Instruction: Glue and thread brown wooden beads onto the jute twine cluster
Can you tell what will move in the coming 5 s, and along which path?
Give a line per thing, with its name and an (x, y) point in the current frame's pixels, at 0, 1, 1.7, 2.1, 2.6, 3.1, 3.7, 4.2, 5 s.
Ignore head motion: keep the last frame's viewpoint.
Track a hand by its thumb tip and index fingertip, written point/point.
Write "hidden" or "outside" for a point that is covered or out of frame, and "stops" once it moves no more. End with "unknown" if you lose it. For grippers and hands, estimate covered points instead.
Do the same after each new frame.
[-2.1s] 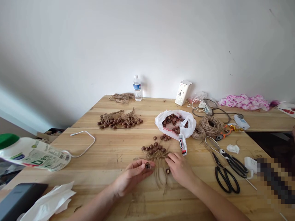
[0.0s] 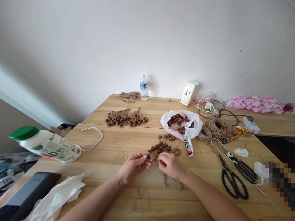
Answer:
brown bead shell half: (149, 157) (153, 162) stops
brown bead shell half: (172, 170) (172, 170) (172, 170) (172, 170) (172, 170) (182, 171) (180, 167) (176, 167) (156, 165)
knotted jute twine cluster: (164, 155) (166, 156) (172, 154) (174, 154) (168, 156) (168, 157) (168, 157) (168, 157) (167, 154)
left hand: (148, 156)/(150, 155) (153, 162)/(153, 160) (153, 163)/(155, 161) (153, 162)/(154, 160) (153, 163)/(154, 160) (154, 163)/(154, 161) (154, 163)/(154, 160) (154, 163)/(155, 160) (154, 164)/(156, 163)
right hand: (160, 161)/(158, 163) (159, 161)/(158, 164) (158, 162)/(158, 163) (158, 161)/(159, 162) (187, 151)/(184, 150) (185, 173)/(180, 171) (181, 173)/(178, 165) (177, 173)/(174, 164) (158, 167)/(153, 165)

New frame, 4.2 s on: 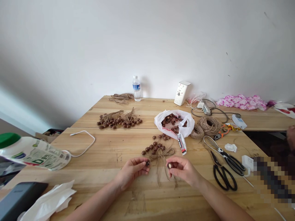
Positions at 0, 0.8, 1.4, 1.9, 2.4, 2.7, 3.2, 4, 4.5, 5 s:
brown bead shell half: (148, 163) (148, 165) (148, 166) (149, 167) stops
brown bead shell half: (170, 166) (149, 165) (150, 166) (150, 167) stops
left hand: (148, 163)/(149, 161) (148, 164)/(150, 163) (149, 165)/(151, 164) (151, 168)/(152, 164) (152, 170)/(154, 166) (151, 170)/(153, 166) (153, 170)/(154, 167) (152, 170)/(153, 166) stops
right hand: (170, 171)/(167, 163) (152, 166)/(147, 165) (151, 168)/(149, 167) (154, 169)/(151, 164) (153, 171)/(152, 168) (152, 171)/(151, 168) (153, 170)/(150, 169) (154, 170)/(149, 168) (153, 172)/(154, 173) (152, 171)/(150, 178)

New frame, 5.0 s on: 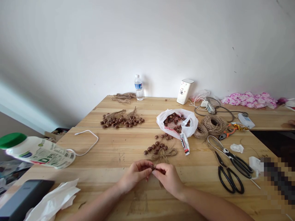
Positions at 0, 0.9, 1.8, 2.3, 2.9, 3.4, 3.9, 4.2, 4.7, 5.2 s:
brown bead shell half: (153, 168) (153, 170) (152, 169) hidden hidden (143, 169) (143, 170) (141, 166) (142, 166) (142, 158)
left hand: (153, 169)/(154, 166) (154, 172)/(154, 169) (154, 170)/(154, 169) (154, 171)/(152, 169) (153, 172)/(151, 170) (149, 170)/(149, 169) (147, 170)/(149, 170) (145, 166)/(146, 167) (143, 166)/(146, 167) (142, 159)/(145, 158)
right hand: (154, 172)/(152, 178) (154, 173)/(157, 180) (152, 172)/(154, 179) (152, 172)/(154, 180) (152, 174)/(155, 183) (151, 185)/(154, 188) (150, 189)/(153, 188) (149, 192)/(153, 190) (151, 195)/(153, 193) (154, 206)/(156, 198)

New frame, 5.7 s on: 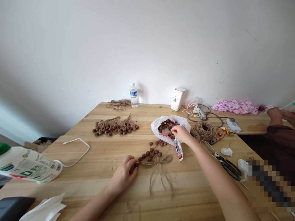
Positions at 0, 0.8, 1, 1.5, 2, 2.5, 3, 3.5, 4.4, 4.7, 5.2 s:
dark brown hollow shell half: hidden hidden hidden hidden hidden hidden hidden (151, 187) (150, 184) (154, 178) (150, 189)
dark brown hollow shell half: hidden hidden hidden hidden hidden hidden hidden (153, 187) (156, 182) (160, 177) (153, 188)
left hand: (136, 166)/(139, 162) (132, 166)/(139, 169) (133, 166)/(139, 169) (131, 165)/(136, 166) (130, 165)/(136, 165) (130, 164)/(136, 164) (147, 177)/(156, 177) (152, 188)/(155, 181) (150, 187)/(152, 178) (150, 187)/(151, 178) (150, 187)/(154, 180)

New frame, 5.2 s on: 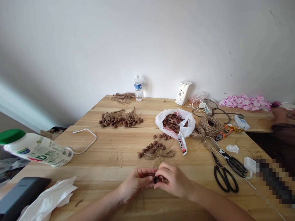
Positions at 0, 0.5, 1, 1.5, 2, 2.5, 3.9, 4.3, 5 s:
dark brown hollow shell half: (153, 179) (154, 178) (154, 184) (146, 163) (148, 167) (149, 166) stops
dark brown hollow shell half: (157, 179) (157, 177) (157, 184) (176, 168) (175, 168) (175, 168) hidden hidden hidden
B-7000 glue tube: (182, 144) (182, 144) (182, 144) (182, 144) (183, 146) (183, 151) (168, 168) stops
left hand: (154, 177)/(157, 171) (155, 179)/(158, 173) (156, 183)/(159, 181) (147, 164)/(150, 157) (150, 169)/(151, 162) (149, 169)/(151, 161) (148, 170)/(151, 163) (147, 168)/(150, 162) (146, 167)/(149, 162)
right hand: (154, 187)/(156, 178) (156, 182)/(155, 180) (161, 185)/(161, 186) (175, 163)/(178, 167) (183, 141)/(178, 141) (176, 152)/(177, 145) (165, 169)/(163, 167) stops

